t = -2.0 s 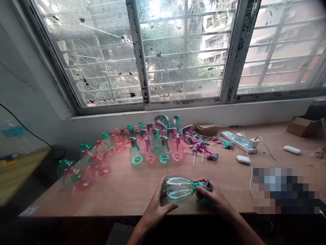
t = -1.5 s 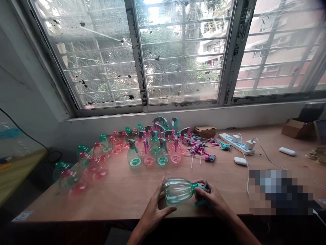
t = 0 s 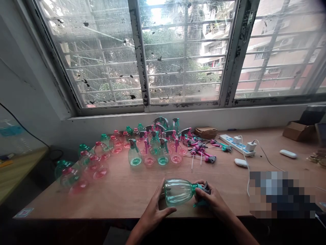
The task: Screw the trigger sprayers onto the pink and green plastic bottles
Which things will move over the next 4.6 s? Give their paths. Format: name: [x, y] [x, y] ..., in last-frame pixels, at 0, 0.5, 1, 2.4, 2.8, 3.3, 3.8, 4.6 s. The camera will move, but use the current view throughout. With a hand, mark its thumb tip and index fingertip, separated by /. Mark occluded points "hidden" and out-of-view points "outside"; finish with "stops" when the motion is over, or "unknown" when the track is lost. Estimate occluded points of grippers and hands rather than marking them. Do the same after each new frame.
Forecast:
left hand: [174, 207]/[165, 177] [175, 209]/[165, 176] [175, 212]/[165, 177] [174, 206]/[165, 177] [174, 205]/[165, 177] [176, 205]/[165, 175] [182, 206]/[168, 173] [179, 205]/[168, 175]

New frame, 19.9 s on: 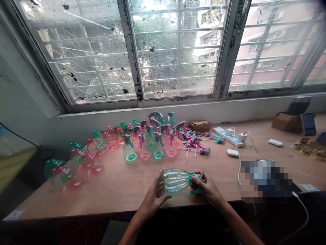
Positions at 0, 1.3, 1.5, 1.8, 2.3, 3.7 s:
left hand: [172, 197]/[164, 169] [171, 195]/[163, 168] [171, 194]/[164, 168] [168, 190]/[164, 168] [168, 189]/[162, 168] [165, 184]/[165, 181]
right hand: [193, 177]/[192, 176] [193, 178]/[191, 176] [192, 179]/[191, 178] [192, 179]/[191, 179] [192, 180]/[191, 179] [191, 176]/[192, 187]

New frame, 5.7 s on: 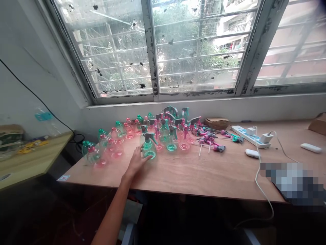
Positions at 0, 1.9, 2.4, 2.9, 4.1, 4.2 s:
pink plastic bottle: [116, 149] [169, 169] [179, 166] [176, 162] [186, 167] [187, 167]
pink and grey trigger sprayer: [219, 148] [219, 148] [220, 152] [236, 159] [208, 164] [209, 165]
left hand: [151, 156]/[146, 145] [177, 175]/[166, 156] [187, 175]/[174, 159] [182, 169]/[172, 156] [189, 176]/[182, 157] [189, 177]/[181, 157]

